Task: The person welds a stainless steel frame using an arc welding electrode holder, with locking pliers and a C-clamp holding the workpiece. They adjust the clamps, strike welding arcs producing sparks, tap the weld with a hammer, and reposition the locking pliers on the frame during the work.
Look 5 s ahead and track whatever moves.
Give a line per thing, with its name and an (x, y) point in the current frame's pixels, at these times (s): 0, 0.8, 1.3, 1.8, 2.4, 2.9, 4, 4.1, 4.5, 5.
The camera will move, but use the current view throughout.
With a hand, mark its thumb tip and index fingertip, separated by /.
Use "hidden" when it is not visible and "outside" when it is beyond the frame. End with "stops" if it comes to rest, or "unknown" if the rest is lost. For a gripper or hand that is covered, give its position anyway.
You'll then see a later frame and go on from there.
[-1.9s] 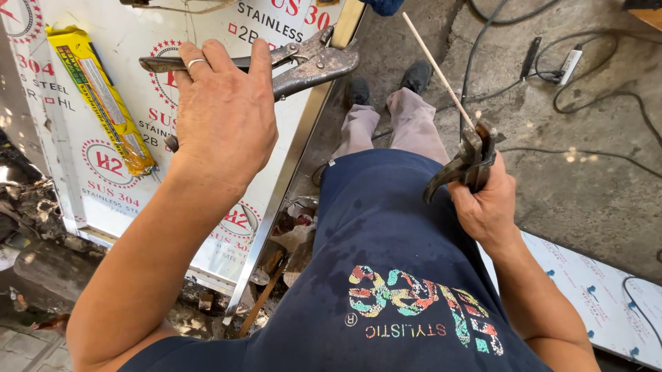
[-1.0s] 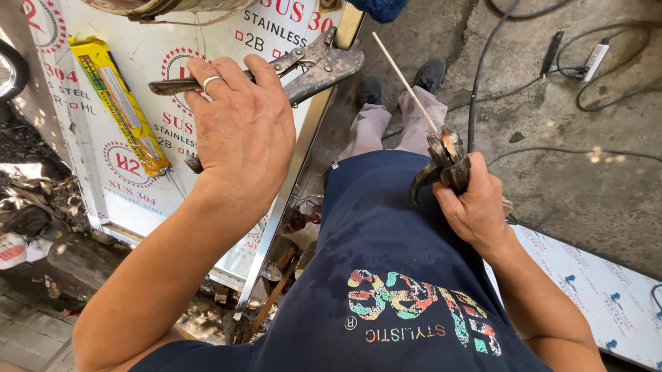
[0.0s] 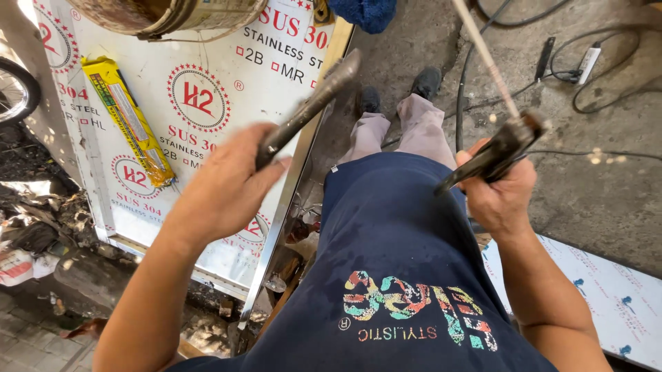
metal locking pliers: (303, 112) (317, 128) (337, 137) (336, 144) (329, 143) (327, 140) (327, 135) (328, 134) (331, 134) (336, 132)
black electrode holder with welding rod: (502, 152) (491, 166) (476, 179) (467, 213) (315, 303) (309, 309) (449, 190) (445, 185) (435, 180) (427, 182)
left hand: (276, 156)/(269, 131) (319, 150)/(359, 139) (348, 157)/(373, 141) (356, 172)/(375, 142) (343, 169)/(368, 142) (341, 165)/(368, 137) (336, 157)/(366, 127) (337, 157)/(367, 128) (340, 157)/(371, 131) (345, 159)/(371, 134)
right hand: (456, 161)/(464, 168) (455, 173)/(460, 183) (446, 185)/(456, 188) (422, 212)/(438, 210) (340, 271)/(319, 246) (329, 263)/(316, 248) (433, 203)/(449, 186) (432, 201)/(448, 188) (424, 189)/(446, 185) (423, 192)/(441, 184)

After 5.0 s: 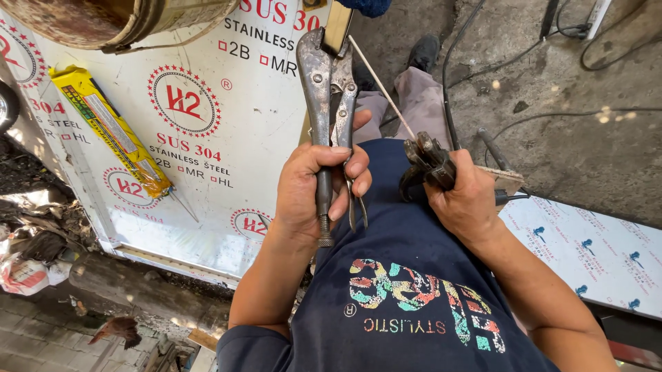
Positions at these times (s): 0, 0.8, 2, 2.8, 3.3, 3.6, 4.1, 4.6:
metal locking pliers: (326, 119) (326, 122) (324, 125) (322, 127) (321, 127) (319, 130) (317, 133) (289, 134)
black electrode holder with welding rod: (429, 162) (428, 160) (433, 161) (433, 161) (430, 159) (435, 163) (453, 158) (524, 87)
left hand: (338, 149)/(366, 116) (342, 151)/(369, 118) (340, 155)/(365, 123) (338, 157)/(363, 125) (339, 160)/(364, 126) (337, 159)/(361, 127) (331, 168)/(361, 126) (303, 191)/(347, 119)
right hand: (426, 172)/(445, 164) (425, 170)/(443, 163) (427, 172)/(447, 168) (426, 172)/(445, 167) (423, 170)/(444, 165) (426, 172)/(445, 165) (437, 165)/(453, 159) (463, 109)/(476, 119)

